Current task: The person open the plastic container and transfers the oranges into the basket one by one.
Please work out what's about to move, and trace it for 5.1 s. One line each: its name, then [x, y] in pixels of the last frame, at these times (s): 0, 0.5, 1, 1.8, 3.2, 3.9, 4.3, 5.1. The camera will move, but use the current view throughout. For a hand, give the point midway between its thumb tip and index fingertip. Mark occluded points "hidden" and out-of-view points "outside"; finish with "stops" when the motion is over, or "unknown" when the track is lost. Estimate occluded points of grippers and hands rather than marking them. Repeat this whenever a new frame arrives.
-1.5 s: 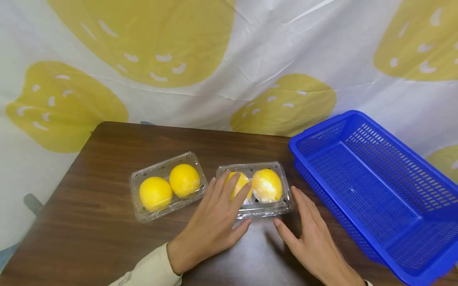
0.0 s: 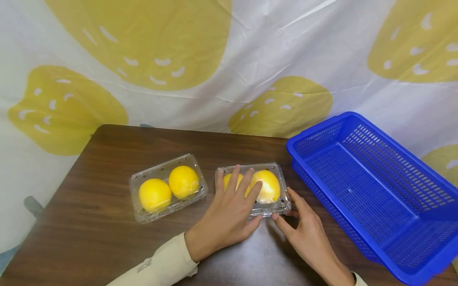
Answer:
clear plastic clamshell container: [253, 191] [253, 192] [253, 192] [253, 192] [256, 203] [261, 215] [261, 221] [262, 222]
left hand: [261, 197] [266, 196] [267, 195] [259, 199] [262, 212] [267, 226] [267, 233] [268, 231]
right hand: [279, 197] [279, 197] [278, 197] [278, 196] [282, 207] [289, 220] [290, 226] [291, 229]

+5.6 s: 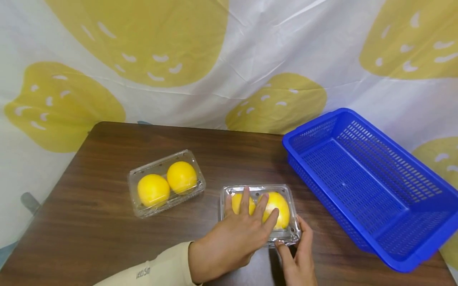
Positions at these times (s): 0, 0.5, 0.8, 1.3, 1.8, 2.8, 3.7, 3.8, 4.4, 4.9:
left hand: [265, 223] [265, 224] [265, 224] [264, 222] [256, 184] [227, 165] [229, 191] [229, 194] [227, 199] [229, 212]

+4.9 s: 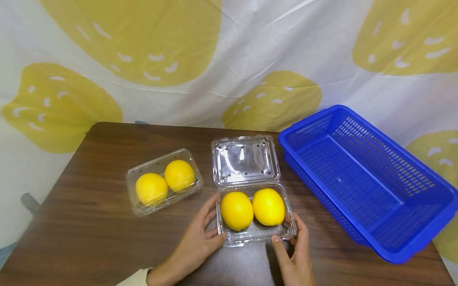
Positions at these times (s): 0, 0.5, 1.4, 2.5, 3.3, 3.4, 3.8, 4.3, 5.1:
right hand: [283, 219] [283, 219] [276, 210] [250, 208] [239, 207] stops

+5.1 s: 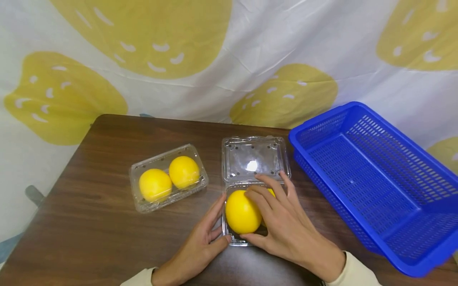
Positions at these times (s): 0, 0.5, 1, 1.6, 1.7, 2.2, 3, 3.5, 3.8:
yellow orange: [244, 211] [250, 215] [258, 215] [270, 212] [272, 212] [283, 206] [308, 183] [316, 180] [324, 173]
right hand: [245, 211] [251, 213] [258, 215] [268, 212] [271, 211] [282, 204] [308, 182] [316, 179] [324, 174]

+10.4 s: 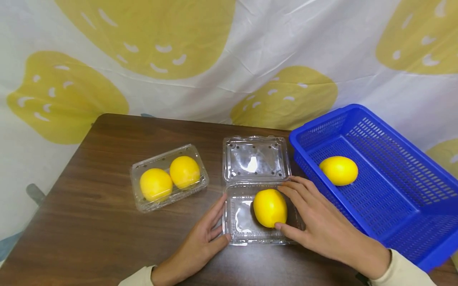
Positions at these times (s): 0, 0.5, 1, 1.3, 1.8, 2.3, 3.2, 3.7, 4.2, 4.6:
yellow orange: [270, 208] [270, 208] [270, 208] [270, 209] [269, 211] [268, 211] [274, 208] [279, 203] [288, 192] [297, 183]
right hand: [276, 201] [273, 207] [271, 207] [270, 208] [269, 209] [269, 210] [274, 206] [278, 201] [289, 190] [297, 182]

